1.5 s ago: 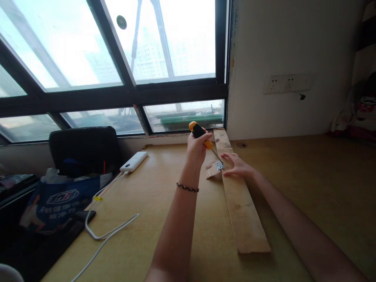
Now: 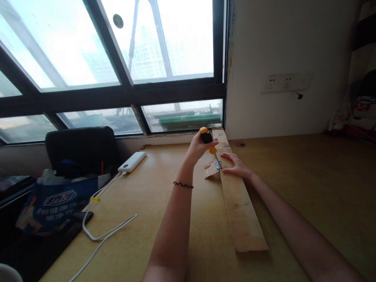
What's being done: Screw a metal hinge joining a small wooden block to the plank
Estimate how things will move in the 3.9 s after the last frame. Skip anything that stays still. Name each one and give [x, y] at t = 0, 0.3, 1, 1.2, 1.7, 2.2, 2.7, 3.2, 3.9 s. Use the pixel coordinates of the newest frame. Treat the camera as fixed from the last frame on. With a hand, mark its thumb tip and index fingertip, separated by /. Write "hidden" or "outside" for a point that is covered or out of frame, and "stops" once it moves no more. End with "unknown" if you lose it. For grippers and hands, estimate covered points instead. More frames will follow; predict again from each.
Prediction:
yellow and black screwdriver: [210, 144] [212, 144] [207, 145] [209, 144] [212, 141] [220, 142] [220, 142] [217, 139] [177, 149]
left hand: [218, 145]/[212, 137] [218, 146]/[213, 134] [216, 141]/[213, 138] [217, 142]/[215, 139] [215, 138]/[212, 133] [232, 145]/[224, 142] [223, 141]/[222, 136] [212, 132]/[221, 133] [176, 140]/[176, 141]

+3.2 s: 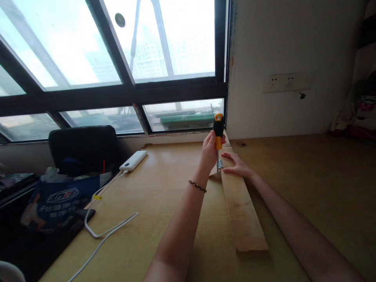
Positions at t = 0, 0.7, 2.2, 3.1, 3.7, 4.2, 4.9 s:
yellow and black screwdriver: [219, 139] [178, 147] [260, 179] [261, 184] stops
small hinged wooden block: [213, 171] [213, 171] [213, 171] [209, 168] [216, 156] [227, 159] [223, 162]
left hand: [213, 131]/[222, 132] [177, 139]/[177, 140] [211, 193]/[221, 195] [204, 175]/[202, 174] [221, 176]/[219, 165] [232, 184]/[227, 168] [226, 182]/[221, 166]
right hand: [224, 170]/[223, 154] [228, 164]/[227, 156] [260, 179]/[264, 182] [248, 180]/[250, 172] [244, 180]/[243, 173] [239, 177]/[240, 162] [230, 176]/[231, 158]

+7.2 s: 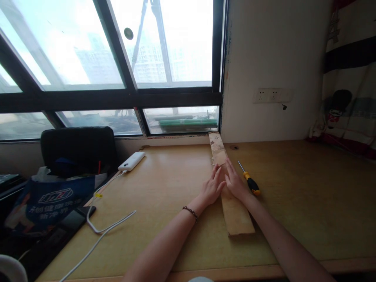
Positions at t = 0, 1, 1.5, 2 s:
long wooden plank with metal hinge: [228, 184] [228, 184] [234, 182] [240, 180]
small hinged wooden block: [219, 159] [205, 167] [207, 170] [215, 165]
left hand: [225, 183]/[222, 168] [201, 170]/[203, 169] [202, 172]/[200, 171] [199, 168]/[200, 170]
right hand: [228, 175]/[226, 159] [231, 175]/[228, 178] unknown

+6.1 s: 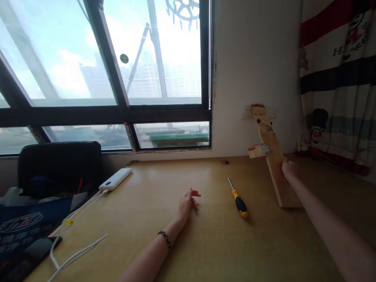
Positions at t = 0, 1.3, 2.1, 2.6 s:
yellow and black screwdriver: [237, 199] [237, 199] [253, 190] [261, 193]

